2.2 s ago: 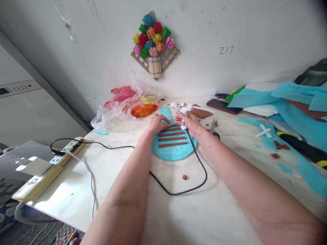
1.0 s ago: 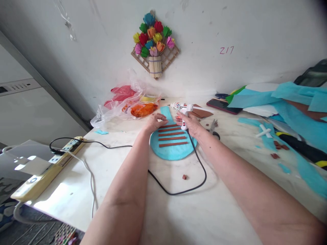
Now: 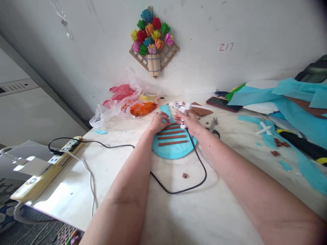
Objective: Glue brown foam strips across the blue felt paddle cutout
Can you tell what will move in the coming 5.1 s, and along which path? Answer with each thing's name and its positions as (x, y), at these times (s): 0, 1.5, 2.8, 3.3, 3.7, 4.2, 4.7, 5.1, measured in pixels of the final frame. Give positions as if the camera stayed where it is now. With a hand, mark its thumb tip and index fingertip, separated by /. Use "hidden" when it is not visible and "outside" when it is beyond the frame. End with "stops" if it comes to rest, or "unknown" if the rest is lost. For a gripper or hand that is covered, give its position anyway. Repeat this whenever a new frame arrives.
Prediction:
white hot glue gun: (183, 109) (183, 109) (185, 108) (182, 108) (186, 105) stops
left hand: (171, 124)/(169, 123) (169, 122)/(165, 117) (171, 119)/(160, 110) (159, 119)/(151, 113) (158, 122)/(151, 115) (163, 120)/(153, 113) (166, 121)/(170, 119) (164, 120)/(166, 119)
right hand: (176, 111)/(177, 113) (176, 111)/(176, 113) (178, 111)/(178, 112) (177, 111)/(176, 112) (180, 109)/(179, 110) (180, 108)/(177, 109) (185, 104)/(179, 109) (185, 105)/(179, 109)

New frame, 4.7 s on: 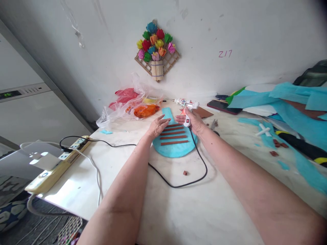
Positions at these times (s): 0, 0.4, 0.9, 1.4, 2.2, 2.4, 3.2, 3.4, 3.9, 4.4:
white hot glue gun: (189, 105) (188, 107) (188, 106) (189, 106) (187, 108) (186, 110) (186, 109) (186, 109) (185, 108) (184, 110)
left hand: (168, 122)/(172, 120) (166, 121)/(168, 120) (167, 121)/(172, 117) (170, 124)/(175, 122) (164, 122)/(170, 120) (163, 121)/(169, 119) (162, 119)/(167, 117) (161, 120)/(167, 119) (166, 120)/(173, 120) (166, 121)/(172, 119)
right hand: (186, 106)/(181, 110) (186, 107)/(180, 111) (186, 107)/(180, 111) (186, 107)/(181, 111) (182, 110)/(179, 113) (181, 111)/(179, 113) (182, 111)/(179, 113) (182, 111)/(179, 113) (182, 110)/(178, 113) (180, 112)/(177, 114)

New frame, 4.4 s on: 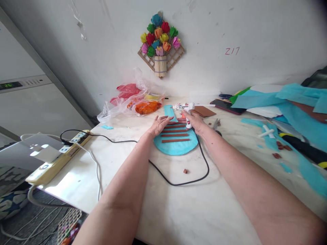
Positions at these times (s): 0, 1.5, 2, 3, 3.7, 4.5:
white hot glue gun: (186, 108) (192, 106) (194, 106) (193, 103) (195, 105) (191, 109)
brown foam strip: (174, 127) (175, 127) (175, 124) (172, 121) (165, 114) (161, 116)
left hand: (168, 118)/(174, 117) (171, 127)/(170, 126) (171, 125)/(170, 125) (172, 121)/(172, 124) (164, 118)/(166, 120) (160, 120)/(162, 121)
right hand: (182, 110)/(180, 112) (186, 109)/(184, 112) (187, 108)/(186, 112) (193, 101)/(187, 108) (190, 106)/(187, 111) (186, 114)/(184, 120)

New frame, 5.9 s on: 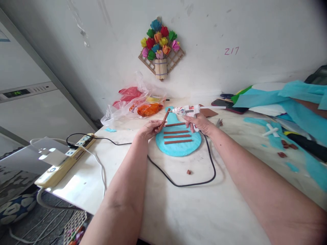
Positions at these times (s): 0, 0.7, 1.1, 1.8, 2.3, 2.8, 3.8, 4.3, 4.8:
white hot glue gun: (189, 111) (190, 111) (191, 110) (190, 110) (187, 113) (184, 116) (184, 115) (185, 113) (182, 116)
right hand: (183, 117)/(186, 123) (184, 116)/(188, 123) (184, 116)/(188, 122) (184, 116)/(188, 122) (183, 119)/(184, 125) (179, 122)/(183, 129) (179, 121)/(185, 127) (180, 119)/(185, 126) (177, 123)/(183, 128)

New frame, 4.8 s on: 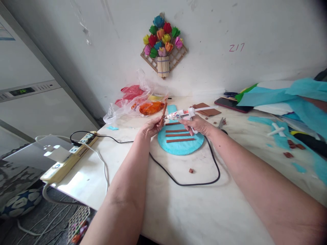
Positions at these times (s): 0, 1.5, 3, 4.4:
white hot glue gun: (184, 114) (182, 117) (201, 104) (203, 107)
brown foam strip: (164, 113) (162, 112) (167, 110) (178, 124)
left hand: (163, 118)/(165, 117) (161, 117)/(163, 115) (166, 116)/(166, 117) (175, 127)/(174, 125)
right hand: (179, 121)/(185, 127) (177, 124)/(182, 128) (198, 104)/(195, 112) (196, 106)/(195, 114)

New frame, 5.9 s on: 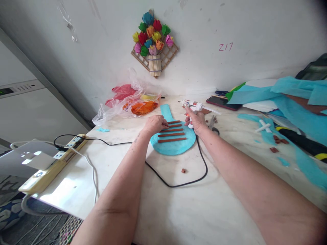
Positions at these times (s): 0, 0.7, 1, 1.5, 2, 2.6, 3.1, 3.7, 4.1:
white hot glue gun: (194, 107) (190, 109) (188, 109) (189, 109) (189, 109) (190, 109) (188, 110) (183, 113) (183, 113)
left hand: (168, 128)/(167, 126) (168, 128)/(167, 126) (168, 128)/(168, 126) (161, 122)/(158, 122) (157, 129)/(156, 128) (161, 126)/(159, 124) (163, 127)/(161, 125) stops
right hand: (187, 107)/(186, 114) (181, 112)/(181, 115) (180, 113)/(180, 115) (180, 113)/(180, 116) (181, 115)/(182, 118) (182, 114)/(183, 116) (182, 121)/(183, 117) (182, 125)/(182, 123) (182, 124)/(182, 123)

